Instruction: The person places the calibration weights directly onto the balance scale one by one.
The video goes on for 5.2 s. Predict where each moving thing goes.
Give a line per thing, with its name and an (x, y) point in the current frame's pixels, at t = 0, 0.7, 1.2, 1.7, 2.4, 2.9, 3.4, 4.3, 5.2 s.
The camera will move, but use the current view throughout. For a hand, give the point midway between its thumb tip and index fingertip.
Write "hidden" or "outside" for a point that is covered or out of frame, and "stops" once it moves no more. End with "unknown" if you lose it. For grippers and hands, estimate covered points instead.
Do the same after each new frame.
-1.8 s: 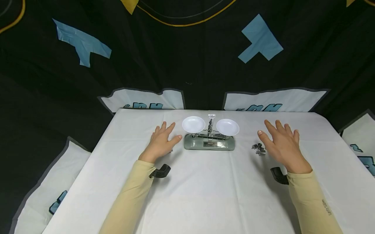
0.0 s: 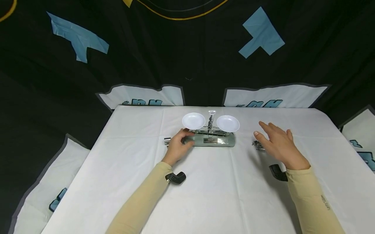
right hand: (252, 127) (251, 129) (251, 129) (255, 128) (260, 131) (264, 139) (262, 143) stops

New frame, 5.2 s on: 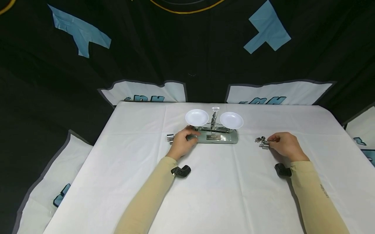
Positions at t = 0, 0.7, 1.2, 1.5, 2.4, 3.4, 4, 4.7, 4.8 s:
small silver calibration weight: (270, 141) (272, 135) (268, 129) (261, 121) (235, 113) hidden (225, 119) stops
right hand: (263, 142) (264, 136) (259, 129) (252, 122) (229, 115) (220, 120) (219, 120) (237, 115) (242, 115)

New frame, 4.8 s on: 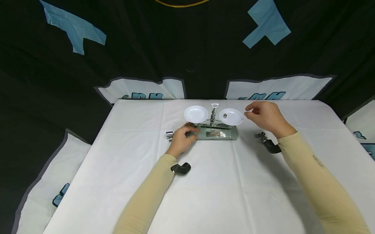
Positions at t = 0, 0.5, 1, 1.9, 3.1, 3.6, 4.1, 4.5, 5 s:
large silver calibration weight: (264, 141) (264, 141) (264, 141) (264, 141) (262, 142) (261, 140) (260, 133) (263, 122) (254, 106)
right hand: (241, 112) (260, 117) (264, 126) (258, 137) (258, 146) (256, 144) (254, 134) (255, 124) (247, 108)

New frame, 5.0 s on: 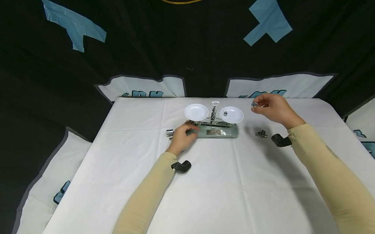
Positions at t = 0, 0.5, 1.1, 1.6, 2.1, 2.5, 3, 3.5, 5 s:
large silver calibration weight: (255, 105) (242, 102) (233, 106) (230, 109) stops
right hand: (248, 106) (236, 105) (227, 109) (225, 112) (224, 112) (223, 112) (235, 106) (258, 112) (259, 131)

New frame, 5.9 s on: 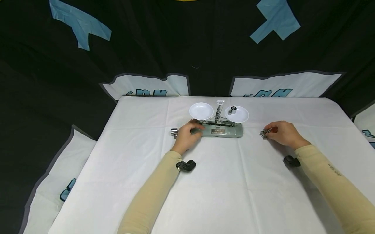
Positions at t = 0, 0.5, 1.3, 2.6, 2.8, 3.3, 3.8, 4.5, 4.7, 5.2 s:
medium silver calibration weight: (267, 132) (267, 132) (268, 130) (269, 113) (265, 110) (249, 106) (240, 108) stops
right hand: (260, 132) (260, 134) (262, 131) (260, 115) (257, 112) (242, 109) (234, 110) stops

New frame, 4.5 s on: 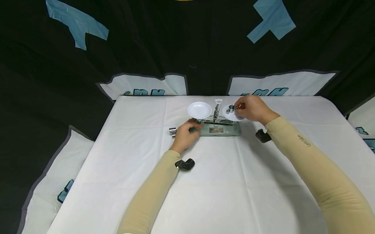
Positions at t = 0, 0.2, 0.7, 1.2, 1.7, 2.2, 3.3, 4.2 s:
right hand: (231, 110) (231, 110) (231, 110) (233, 108) (249, 107) (258, 113) (255, 125) (254, 130)

